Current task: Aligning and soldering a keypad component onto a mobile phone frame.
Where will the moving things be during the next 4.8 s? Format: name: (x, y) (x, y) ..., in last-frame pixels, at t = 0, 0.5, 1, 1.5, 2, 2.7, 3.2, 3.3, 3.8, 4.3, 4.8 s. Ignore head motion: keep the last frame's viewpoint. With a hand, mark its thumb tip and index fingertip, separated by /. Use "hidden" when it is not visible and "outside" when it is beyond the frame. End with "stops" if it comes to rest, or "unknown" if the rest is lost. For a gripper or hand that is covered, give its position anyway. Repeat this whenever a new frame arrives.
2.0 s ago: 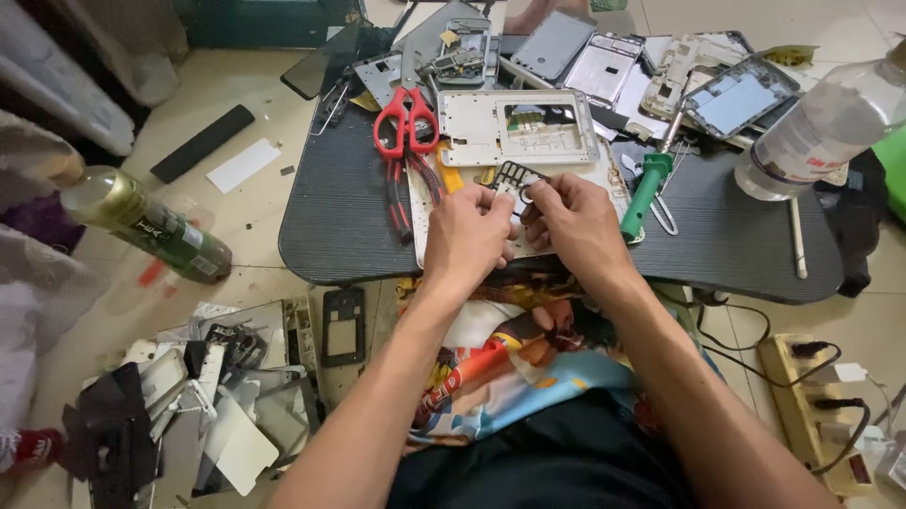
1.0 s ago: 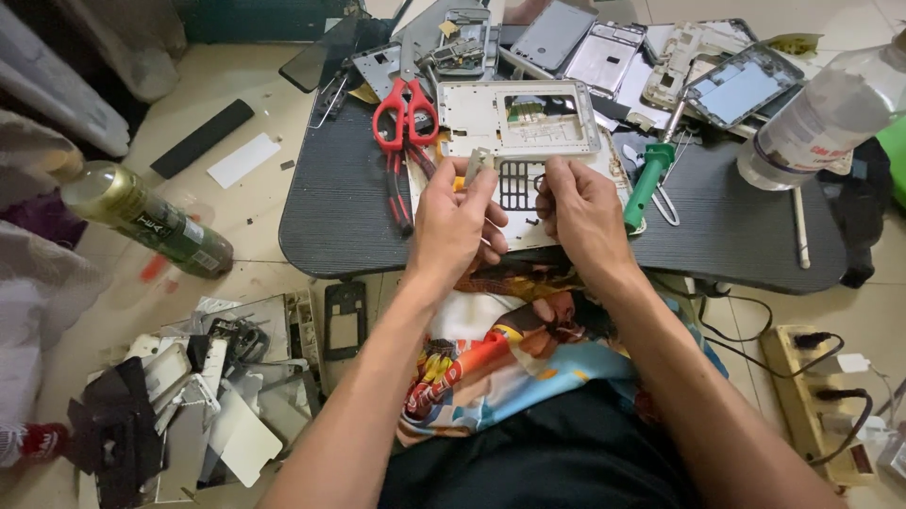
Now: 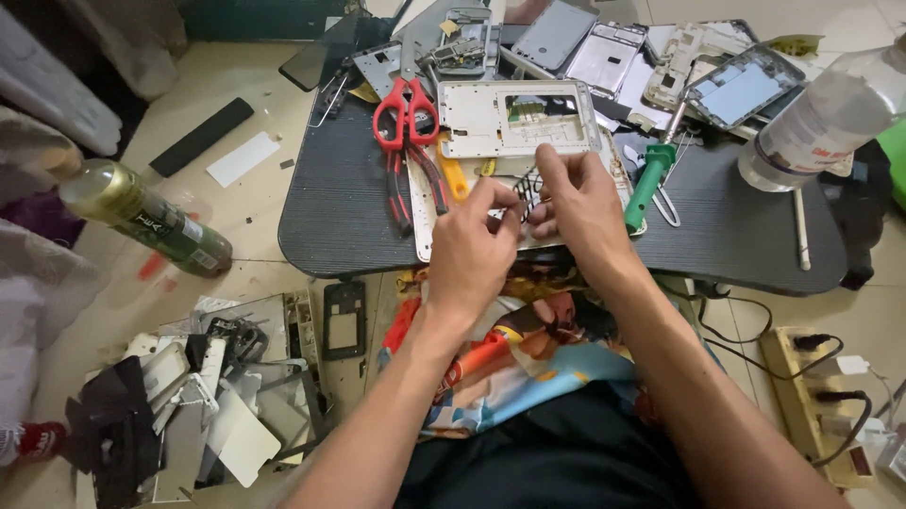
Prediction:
black keypad grid frame: (529, 191) (522, 197) (487, 157) (418, 139) (425, 168) (512, 217) (515, 214) (510, 213) (494, 268) (488, 293) (507, 228)
silver razor blade: (488, 172) (494, 180) (454, 154) (369, 136) (373, 168) hidden hidden hidden (464, 281) (464, 281) hidden
left hand: (515, 209)/(515, 208) (503, 197)/(496, 198) (468, 164)/(460, 173) (392, 145)/(384, 156) (400, 170)/(392, 179) (498, 204)/(494, 215) (494, 185)/(488, 193) (489, 196)/(485, 186) (428, 130)/(413, 132) (420, 122)/(402, 117) (468, 179)/(458, 169)
right hand: (540, 149)/(547, 172) (549, 175)/(540, 164) (502, 212)/(526, 207) (437, 292)/(441, 228) (433, 287)/(470, 220) (511, 216)/(516, 197) (530, 207)/(526, 190) (530, 202)/(524, 193) (508, 247)/(510, 245) (494, 269)/(502, 270) (518, 234)/(524, 214)

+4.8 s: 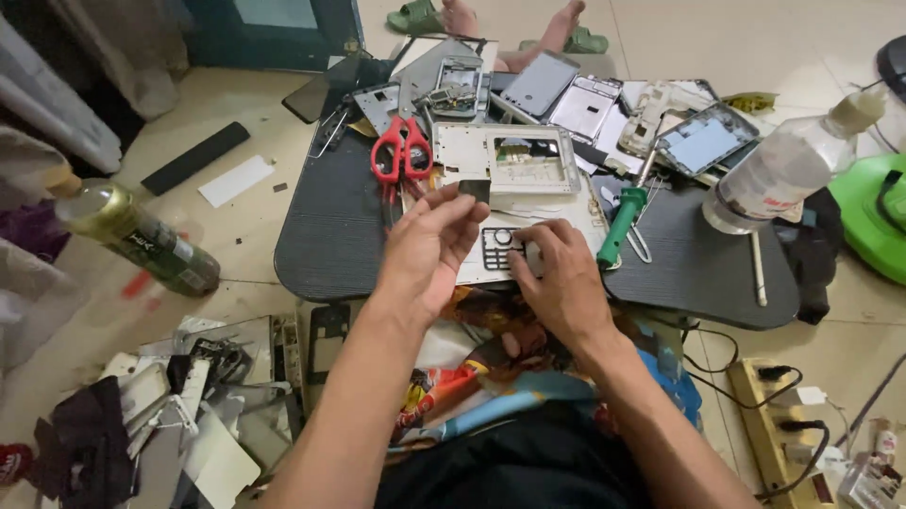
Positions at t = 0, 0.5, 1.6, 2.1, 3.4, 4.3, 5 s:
black keypad grid frame: (500, 249) (519, 246) (527, 258) (514, 252) (520, 245) stops
dark thin metal blade: (474, 191) hidden hidden hidden (498, 245) hidden hidden
left hand: (465, 201)/(456, 191) (491, 239)/(504, 233) (506, 242)/(510, 242) (491, 230)/(500, 225) (494, 255)/(496, 251) stops

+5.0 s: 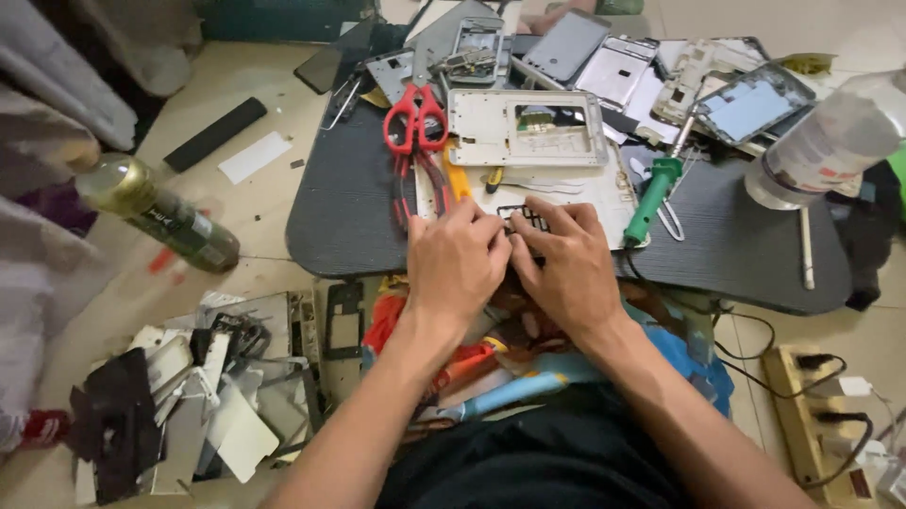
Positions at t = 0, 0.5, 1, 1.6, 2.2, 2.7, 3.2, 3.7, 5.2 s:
right hand: (514, 240)/(509, 215) (509, 240)/(511, 229) (512, 233)/(525, 233) stops

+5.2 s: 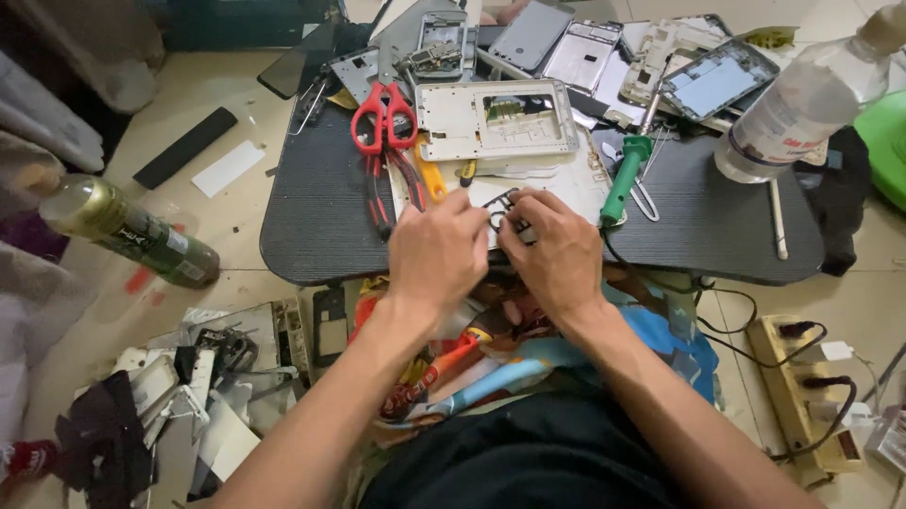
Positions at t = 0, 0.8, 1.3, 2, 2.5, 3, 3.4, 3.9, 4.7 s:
right hand: (504, 219)/(510, 224) (504, 219)/(514, 223) (504, 216)/(512, 222) (505, 216)/(512, 221) (503, 217)/(510, 222) (504, 217)/(511, 221) (505, 216)/(512, 221) (503, 218)/(510, 221) (505, 215)/(494, 201)

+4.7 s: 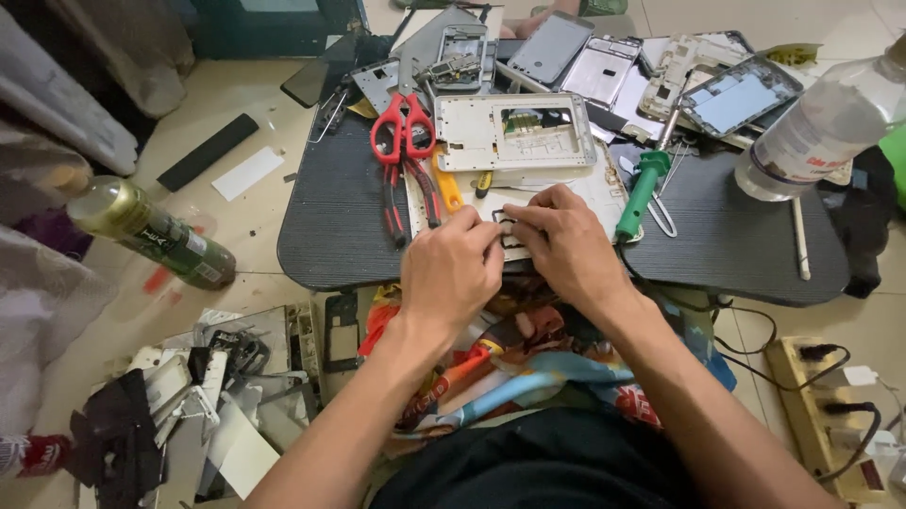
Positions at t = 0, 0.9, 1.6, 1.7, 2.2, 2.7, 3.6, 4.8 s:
right hand: (518, 229)/(507, 215) (511, 228)/(509, 211) (512, 225)/(518, 209) (514, 225)/(523, 210) (514, 226)/(520, 206) (513, 225)/(525, 210) (513, 226)/(520, 198) (505, 240)/(504, 208)

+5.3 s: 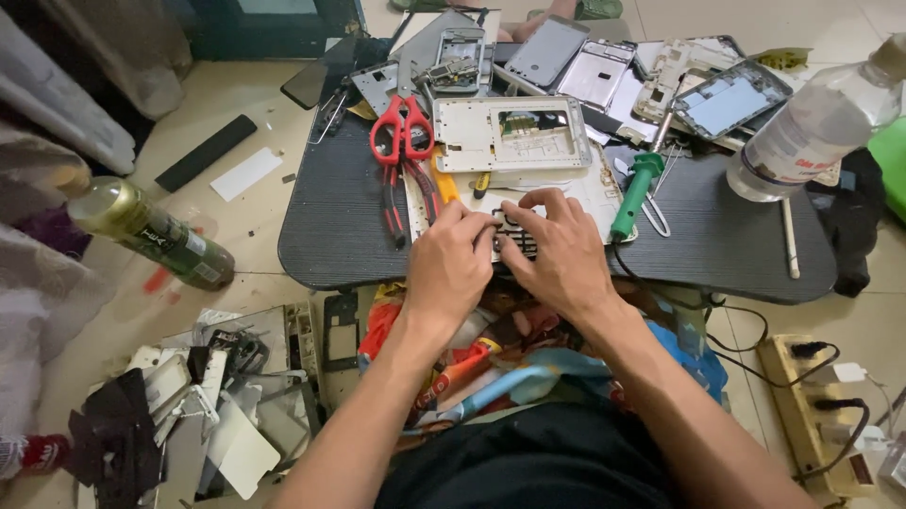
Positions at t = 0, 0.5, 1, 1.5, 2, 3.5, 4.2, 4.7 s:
black keypad grid frame: (515, 235) (514, 234) (514, 230) (520, 229) (507, 231) (518, 222) (511, 197) (511, 219)
dark thin metal blade: (498, 219) hidden hidden hidden hidden hidden (399, 203) hidden
left hand: (489, 231)/(496, 229) (489, 234)/(491, 233) (495, 227)/(497, 220) (502, 231)/(503, 222) (492, 242)/(489, 236) (494, 242)/(499, 241) (415, 204)/(406, 183) (505, 216)/(501, 219)
right hand: (504, 238)/(502, 206) (504, 241)/(505, 207) (504, 235)/(504, 202) (516, 237)/(504, 201) (507, 242)/(488, 211) (514, 217)/(510, 211) (532, 195)/(530, 189) (540, 182)/(532, 188)

